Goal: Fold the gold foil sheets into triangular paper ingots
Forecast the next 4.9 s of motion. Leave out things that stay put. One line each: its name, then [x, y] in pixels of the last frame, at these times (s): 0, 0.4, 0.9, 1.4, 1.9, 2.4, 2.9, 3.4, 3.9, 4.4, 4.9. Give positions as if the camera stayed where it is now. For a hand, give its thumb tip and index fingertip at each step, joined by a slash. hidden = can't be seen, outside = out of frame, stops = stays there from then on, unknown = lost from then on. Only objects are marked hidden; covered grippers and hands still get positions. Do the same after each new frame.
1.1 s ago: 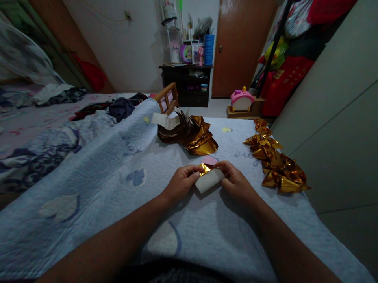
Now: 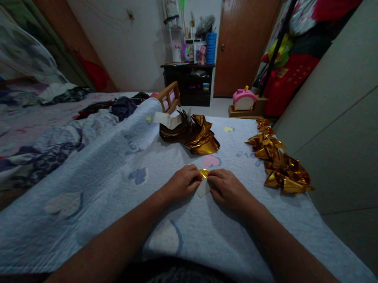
left hand: [199, 183]/[201, 184] [196, 190]/[201, 185] [197, 191]/[202, 184] [196, 189]/[201, 185] [196, 191]/[202, 186] [196, 183]/[201, 186] [193, 189]/[202, 186] [197, 190]/[201, 186] [199, 188]/[204, 185] stops
right hand: [212, 188]/[206, 183] [203, 198]/[203, 180] [203, 192]/[203, 182] [203, 186]/[204, 181] [209, 190]/[202, 183] [202, 188]/[200, 186] [210, 191]/[201, 187] [205, 191]/[201, 186] [204, 192]/[198, 183] [203, 191]/[198, 189] [204, 184]/[202, 186]

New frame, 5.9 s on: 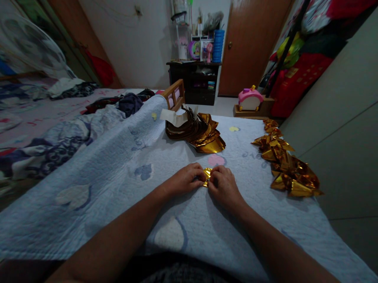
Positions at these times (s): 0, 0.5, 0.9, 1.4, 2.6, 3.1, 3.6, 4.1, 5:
left hand: [203, 183]/[206, 185] [203, 183]/[206, 184] [205, 184]/[205, 184] [205, 184]/[205, 184] [204, 184]/[204, 184] [203, 184]/[205, 183] [205, 184]/[206, 176] [207, 186]/[208, 180] [213, 185]/[218, 168]
right hand: [210, 181]/[210, 184] [211, 181]/[210, 184] [211, 181]/[210, 183] [211, 181]/[210, 183] [210, 184]/[204, 176] [219, 185]/[203, 176] [211, 183]/[216, 167] [213, 185]/[210, 173] [214, 186]/[208, 163]

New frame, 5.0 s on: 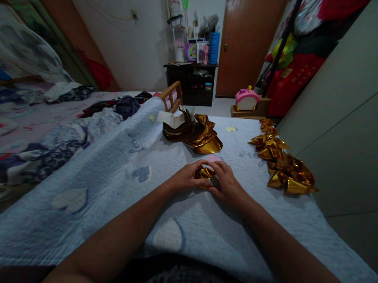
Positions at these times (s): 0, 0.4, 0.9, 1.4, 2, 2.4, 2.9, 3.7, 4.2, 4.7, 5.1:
gold foil sheet with white backing: [206, 174] [206, 168] [213, 172] [211, 181] [212, 182] [211, 183] stops
left hand: [211, 185]/[215, 168] [210, 171]/[203, 160] [210, 173]/[205, 162] [214, 196]/[208, 186] [212, 191]/[209, 186] [211, 191]/[211, 183] stops
right hand: [212, 186]/[205, 163] [210, 178]/[225, 152] [215, 175]/[215, 164] [218, 179]/[214, 168] [215, 174]/[211, 163] [215, 171]/[208, 169] [211, 173]/[207, 176] [210, 176]/[207, 179] stops

